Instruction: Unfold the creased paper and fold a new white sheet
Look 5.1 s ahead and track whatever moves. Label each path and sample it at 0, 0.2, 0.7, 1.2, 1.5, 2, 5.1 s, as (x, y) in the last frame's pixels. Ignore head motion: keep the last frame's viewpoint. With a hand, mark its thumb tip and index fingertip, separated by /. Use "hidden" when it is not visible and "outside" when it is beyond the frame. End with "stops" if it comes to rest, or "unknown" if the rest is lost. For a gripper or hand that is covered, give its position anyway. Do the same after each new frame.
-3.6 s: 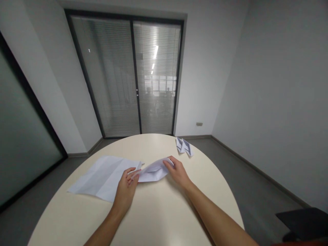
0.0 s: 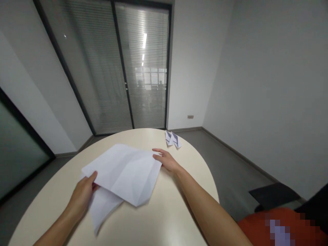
white paper with airplane folds: (126, 173) (92, 168) (88, 197) (91, 190) (95, 181) (89, 213) (89, 213)
white paper with boat folds: (169, 138) (169, 138) (169, 138) (169, 138) (169, 138) (166, 137) (125, 161)
left hand: (97, 173)/(100, 174) (79, 166)/(81, 163) (98, 177)/(97, 167) (109, 180)/(116, 175) (115, 166)/(116, 159) (132, 168)/(133, 160) (107, 165)/(109, 159)
right hand: (152, 155)/(151, 150) (138, 151)/(134, 148) (132, 184)/(132, 176) (142, 198)/(130, 182) (141, 196)/(131, 187) (165, 142)/(163, 142) (143, 155)/(146, 158)

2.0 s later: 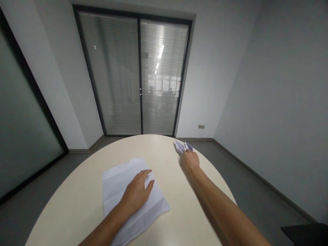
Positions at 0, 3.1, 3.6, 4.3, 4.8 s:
white paper with boat folds: (180, 148) (140, 172) (143, 173) (152, 193) (151, 184)
left hand: (152, 182)/(153, 172) (128, 175)/(129, 168) (131, 175)/(134, 169) (144, 181)/(146, 174) (130, 174)/(135, 168)
right hand: (184, 155)/(181, 155) (167, 169)/(168, 173) (166, 172)/(167, 165) (164, 175)/(161, 173) (174, 164)/(171, 165)

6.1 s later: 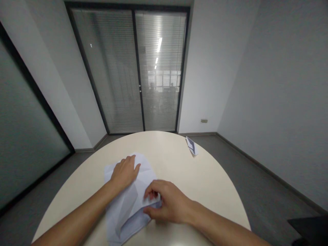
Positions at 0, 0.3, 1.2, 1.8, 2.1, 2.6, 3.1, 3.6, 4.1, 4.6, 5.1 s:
white paper with boat folds: (131, 195) (133, 197) (127, 210) stops
white paper with boat folds: (191, 146) (191, 146) (170, 146) (147, 176) (141, 173) (139, 173) (136, 173) (145, 170) (142, 160) (143, 169) (146, 173)
left hand: (138, 164)/(135, 157) (141, 181)/(139, 168) (148, 169)/(141, 158) (142, 168)/(139, 163) (134, 164)/(137, 163) (128, 164)/(132, 163) (145, 173)/(139, 166) (138, 168)/(144, 166) (131, 167)/(135, 161) (131, 166)/(141, 160) (133, 166)/(145, 161)
right hand: (145, 214)/(143, 198) outside/(128, 223) (179, 156)/(177, 150) (158, 177)/(155, 172) (160, 174)/(158, 174) (159, 175)/(157, 176) (152, 181)/(148, 182) (155, 175)/(154, 176) (170, 156)/(170, 158) (157, 173)/(157, 173) (162, 169)/(161, 161)

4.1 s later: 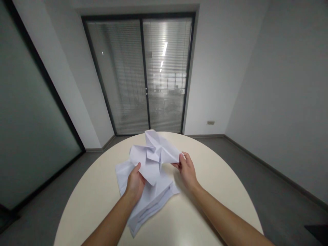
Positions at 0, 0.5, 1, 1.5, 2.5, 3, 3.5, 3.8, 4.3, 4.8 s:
white paper with boat folds: (153, 156) (155, 165) (157, 168) (153, 157) (144, 182) (144, 182) (144, 180) (160, 174) (155, 182) (144, 187)
left hand: (142, 164)/(145, 159) (142, 162)/(150, 157) (144, 162)/(155, 158) (131, 148)/(133, 149) (154, 214)/(153, 190) (148, 215)/(151, 199) (143, 211)/(149, 205) (139, 191)/(136, 178) (144, 167)/(142, 166) (167, 189)/(161, 171)
right hand: (179, 154)/(179, 157) (167, 169)/(166, 170) (172, 166)/(170, 159) (178, 158)/(175, 152) (172, 197)/(167, 184) (177, 189)/(169, 187) (177, 194)/(169, 191) (189, 158)/(184, 159) (174, 165)/(174, 155) (182, 181)/(177, 177)

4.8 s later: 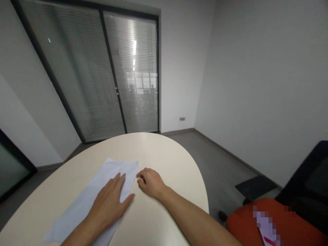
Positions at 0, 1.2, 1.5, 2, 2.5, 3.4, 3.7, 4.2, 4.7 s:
white paper with boat folds: (97, 198) (67, 184) (67, 184) (67, 184) (67, 184) (64, 184) (63, 183) (63, 184) (108, 182)
left hand: (126, 192)/(121, 175) (122, 166)/(121, 159) stops
right hand: (140, 180)/(137, 177) (125, 166)/(130, 156) stops

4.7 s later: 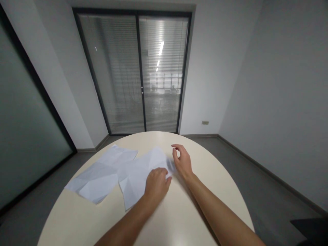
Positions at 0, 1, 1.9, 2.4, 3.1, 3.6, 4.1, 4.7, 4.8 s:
white paper with boat folds: (145, 176) (167, 176) (161, 174) (161, 174) (160, 173) (163, 172) (163, 172) (159, 164) (159, 164)
left hand: (168, 176)/(168, 175) (157, 175)/(156, 166) (149, 170)/(146, 162) (154, 171)/(150, 162) (150, 169)/(147, 161) (153, 173)/(153, 163) (155, 174)/(153, 164) stops
right hand: (174, 149)/(170, 145) (159, 166)/(159, 160) (164, 168)/(168, 158) (166, 166)/(169, 157) (161, 168)/(167, 159) (172, 162)/(174, 155) (164, 171)/(167, 160) (163, 181)/(160, 167) (162, 188)/(159, 169)

